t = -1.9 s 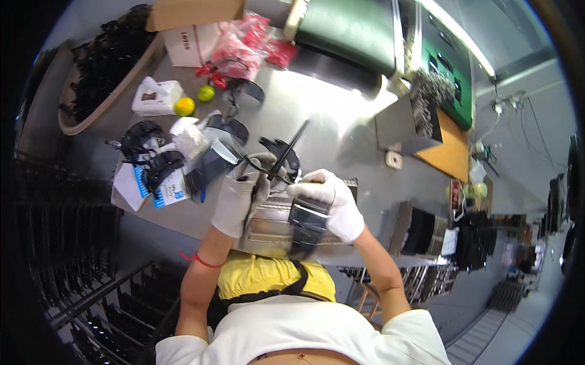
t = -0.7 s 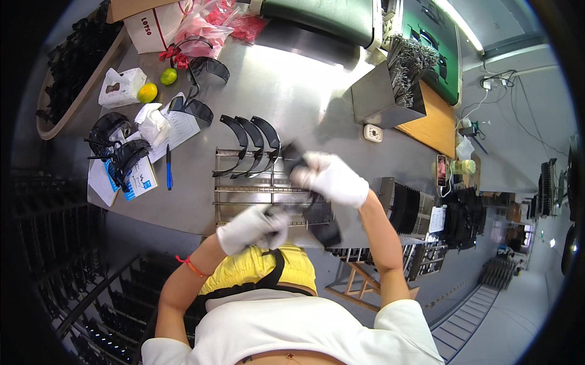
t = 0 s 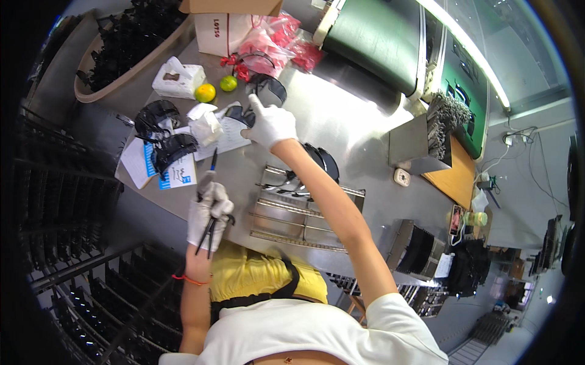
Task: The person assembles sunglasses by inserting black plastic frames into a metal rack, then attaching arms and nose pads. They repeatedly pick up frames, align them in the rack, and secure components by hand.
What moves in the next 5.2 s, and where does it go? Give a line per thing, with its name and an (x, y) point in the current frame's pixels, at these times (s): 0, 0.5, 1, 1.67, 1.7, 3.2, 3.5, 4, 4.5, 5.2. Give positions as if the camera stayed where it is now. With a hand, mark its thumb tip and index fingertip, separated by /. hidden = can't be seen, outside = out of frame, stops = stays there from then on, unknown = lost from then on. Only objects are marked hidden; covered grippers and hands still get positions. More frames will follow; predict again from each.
curved dark sunglass lens: (238, 114) (302, 197) (343, 179) stops
curved dark sunglass lens: (270, 87) (240, 129) (297, 160) (359, 181) (357, 180) (355, 188) stops
curved dark sunglass lens: hidden hidden hidden hidden hidden (374, 172) (368, 186) stops
curved dark sunglass lens: hidden hidden hidden hidden hidden (290, 118) (378, 183) (367, 221) (344, 184) (275, 236)
black pronged lens holder: (208, 224) (258, 192) (283, 232) (273, 247) (270, 243) hidden hidden hidden hidden hidden
black pronged lens holder: (251, 102) (296, 142) (289, 193) (281, 242) (277, 238) hidden hidden hidden hidden hidden
black pronged lens holder: hidden hidden hidden hidden hidden (275, 165) (336, 191) (314, 207) hidden hidden
left hand: (208, 185)/(212, 175) (282, 135)/(303, 145) (293, 181)/(298, 181) (296, 221)/(301, 217) (285, 219)/(289, 215) (280, 165)/(287, 159) (331, 192)/(340, 185) (305, 203)/(319, 194) (112, 19)/outside (147, 107)/(143, 98)
right hand: (249, 129)/(258, 105) (327, 183)/(309, 161) (344, 179)/(342, 182) (364, 175)/(365, 173) (360, 174)/(362, 172) (375, 169)/(354, 170) (373, 185)/(368, 187) (365, 205)/(359, 185) (341, 178)/(327, 187) (278, 230)/(284, 243)

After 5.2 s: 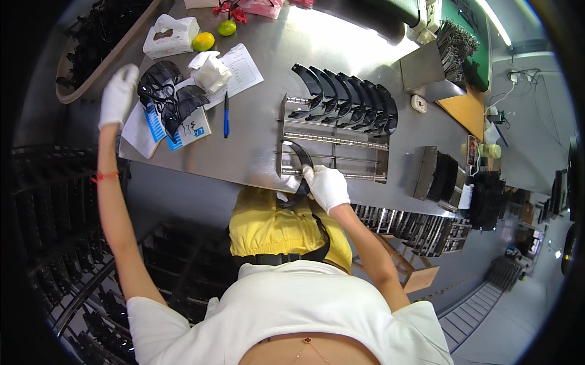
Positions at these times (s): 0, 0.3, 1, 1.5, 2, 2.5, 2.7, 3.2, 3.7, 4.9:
curved dark sunglass lens: (305, 172) (317, 170) (315, 168) (313, 169) stops
curved dark sunglass lens: (161, 73) (162, 72) (137, 48) (315, 188) (324, 171) stops
curved dark sunglass lens: (189, 98) (189, 97) (188, 84) (233, 96) (297, 118) (367, 176) (338, 169) stops
curved dark sunglass lens: hidden hidden hidden (197, 99) (197, 99) (197, 99) (197, 99) (183, 93) (406, 164) (351, 173)
curved dark sunglass lens: hidden hidden hidden (178, 71) (178, 71) (178, 71) (178, 71) (165, 69) (358, 94) (363, 225)
black pronged lens holder: (161, 95) (166, 92) (139, 87) (296, 141) (276, 170) (281, 163) hidden hidden hidden hidden
black pronged lens holder: hidden hidden hidden (182, 91) (182, 91) (182, 91) (182, 91) (169, 84) (358, 151) (386, 182)
left hand: (139, 68)/(133, 63) (163, 87)/(163, 85) (119, 81)/(129, 76) (282, 113)/(285, 118) (282, 179)/(273, 176) (251, 175)/(249, 174) (70, 49)/(59, 49) (158, 69)/(156, 71) (330, 153)/(332, 148) (354, 154)/(342, 171)
right hand: (307, 165)/(314, 179) (320, 163)/(324, 177) (316, 161)/(322, 172) (330, 180)/(332, 159) (324, 162)/(328, 171) (360, 157)/(355, 162) (339, 161)/(345, 165) (336, 158)/(344, 160) (407, 148)/(399, 148) (395, 187)/(401, 164)

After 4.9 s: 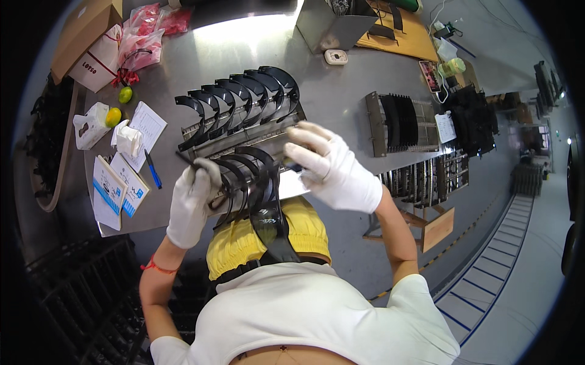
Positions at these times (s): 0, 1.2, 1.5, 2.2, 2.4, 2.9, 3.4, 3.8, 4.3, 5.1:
curved dark sunglass lens: (272, 228) (282, 163) stops
thin metal rod: hidden hidden hidden (134, 171) (137, 156) (160, 148) (161, 145) (159, 148) (171, 148) (222, 142)
left hand: (213, 167)/(221, 185) outside outside (92, 190)/(101, 183) (121, 157)/(131, 153) (143, 150)/(151, 148) (145, 146)/(152, 144) (143, 149)/(150, 145) (158, 149)/(165, 149) (174, 138)/(183, 139)
right hand: (303, 169)/(285, 144) (294, 173)/(291, 158) (325, 144)/(320, 155) (242, 87)/(226, 77) (218, 110)/(202, 100) (219, 113)/(204, 101) (216, 114)/(203, 103) (215, 114)/(201, 103) (214, 116)/(200, 103) (260, 85)/(251, 66)

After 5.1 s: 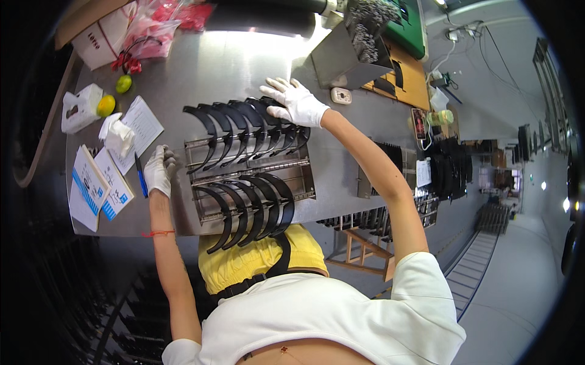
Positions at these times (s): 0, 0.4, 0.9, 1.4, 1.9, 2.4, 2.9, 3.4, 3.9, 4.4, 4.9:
black pronged holder with lenses: outside outside outside outside (259, 13) hidden hidden hidden hidden hidden hidden
black cross-shaped ring holder: (385, 64) (385, 64) (385, 64) (385, 64) (385, 64) (385, 64) (385, 64) (385, 64) (385, 64) (428, 110) (390, 100)
dark visor lens: hidden hidden hidden hidden hidden hidden hidden (463, 118) (398, 72) (431, 119) (445, 161)
dark visor lens: hidden hidden hidden hidden hidden hidden hidden (385, 48) (385, 48) (429, 82) (393, 72)
dark visor lens: hidden hidden hidden hidden hidden hidden hidden (369, 59) (369, 59) (420, 85) (375, 66)
dark visor lens: hidden hidden hidden hidden hidden hidden hidden (387, 88) (387, 88) (395, 134) (326, 155)
left hand: (167, 142)/(176, 144) (186, 154)/(172, 150) (179, 162)/(174, 153) (124, 227)/(122, 222) (231, 66)/(238, 65) unknown
right hand: (270, 112)/(265, 90) (294, 109)/(290, 105) outside outside (262, 73)/(269, 34) (354, 215)/(369, 190) (406, 244)/(419, 197) (429, 178)/(438, 159) (392, 77)/(406, 75) (422, 125)/(424, 110) (424, 170)/(423, 155)

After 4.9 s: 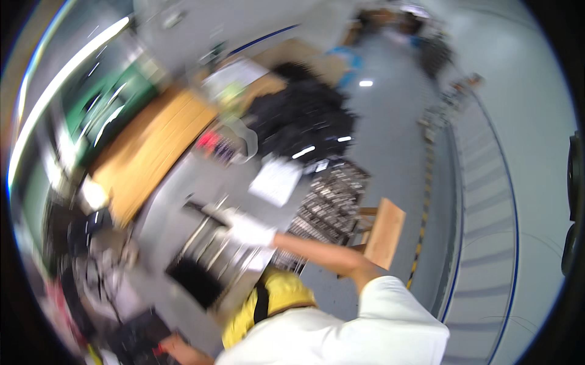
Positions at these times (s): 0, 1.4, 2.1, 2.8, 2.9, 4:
black cross-shaped ring holder: (105, 274) (153, 292) (152, 339) (191, 311) (191, 309) (141, 316)
dark visor lens: (96, 226) (160, 254) (205, 257) hidden hidden hidden
dark visor lens: (75, 301) (115, 289) (123, 305) (159, 267) (160, 264) (208, 261)
dark visor lens: (142, 338) (143, 333) outside (142, 340) (143, 344) (208, 240)
left hand: (114, 258)/(112, 241) (143, 289)/(152, 276) (132, 342)/(137, 310) (160, 303)/(187, 289) (161, 305)/(183, 290) (140, 319)/(129, 306)
right hand: (213, 237)/(201, 218) (182, 257)/(160, 250) (217, 266)/(211, 244) (189, 272)/(156, 254) (191, 270)/(162, 262) (215, 254)/(206, 230)

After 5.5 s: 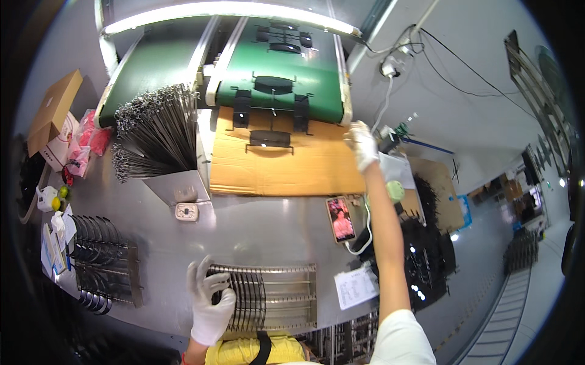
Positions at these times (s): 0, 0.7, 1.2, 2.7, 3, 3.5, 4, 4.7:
black cross-shaped ring holder: (272, 111) (269, 181) (174, 276) (228, 351) (133, 316) (118, 287) (181, 301) hidden
dark visor lens: (302, 112) (306, 188) (277, 299) hidden hidden hidden hidden hidden
dark visor lens: (273, 84) (261, 134) (193, 227) hidden hidden hidden hidden hidden
dark visor lens: (242, 108) (227, 178) (102, 254) (247, 301) (293, 291) (272, 300) (272, 300) hidden
dark visor lens: (270, 139) (284, 243) (165, 350) (167, 330) (112, 351) (195, 312) (293, 303) hidden
left hand: (226, 293)/(189, 259) (231, 254)/(212, 225) (152, 288)/(159, 243) (219, 328)/(251, 328) (129, 315)/(157, 306) (127, 294)/(124, 266) (173, 312)/(166, 308) (284, 320)/(273, 283)
right hand: (361, 128)/(361, 124) (302, 199)/(310, 177) (274, 308)/(282, 285) (256, 326)/(258, 279) (290, 299)/(287, 284) (267, 302)/(282, 280) (287, 310)/(289, 307) (438, 256)/(424, 254)

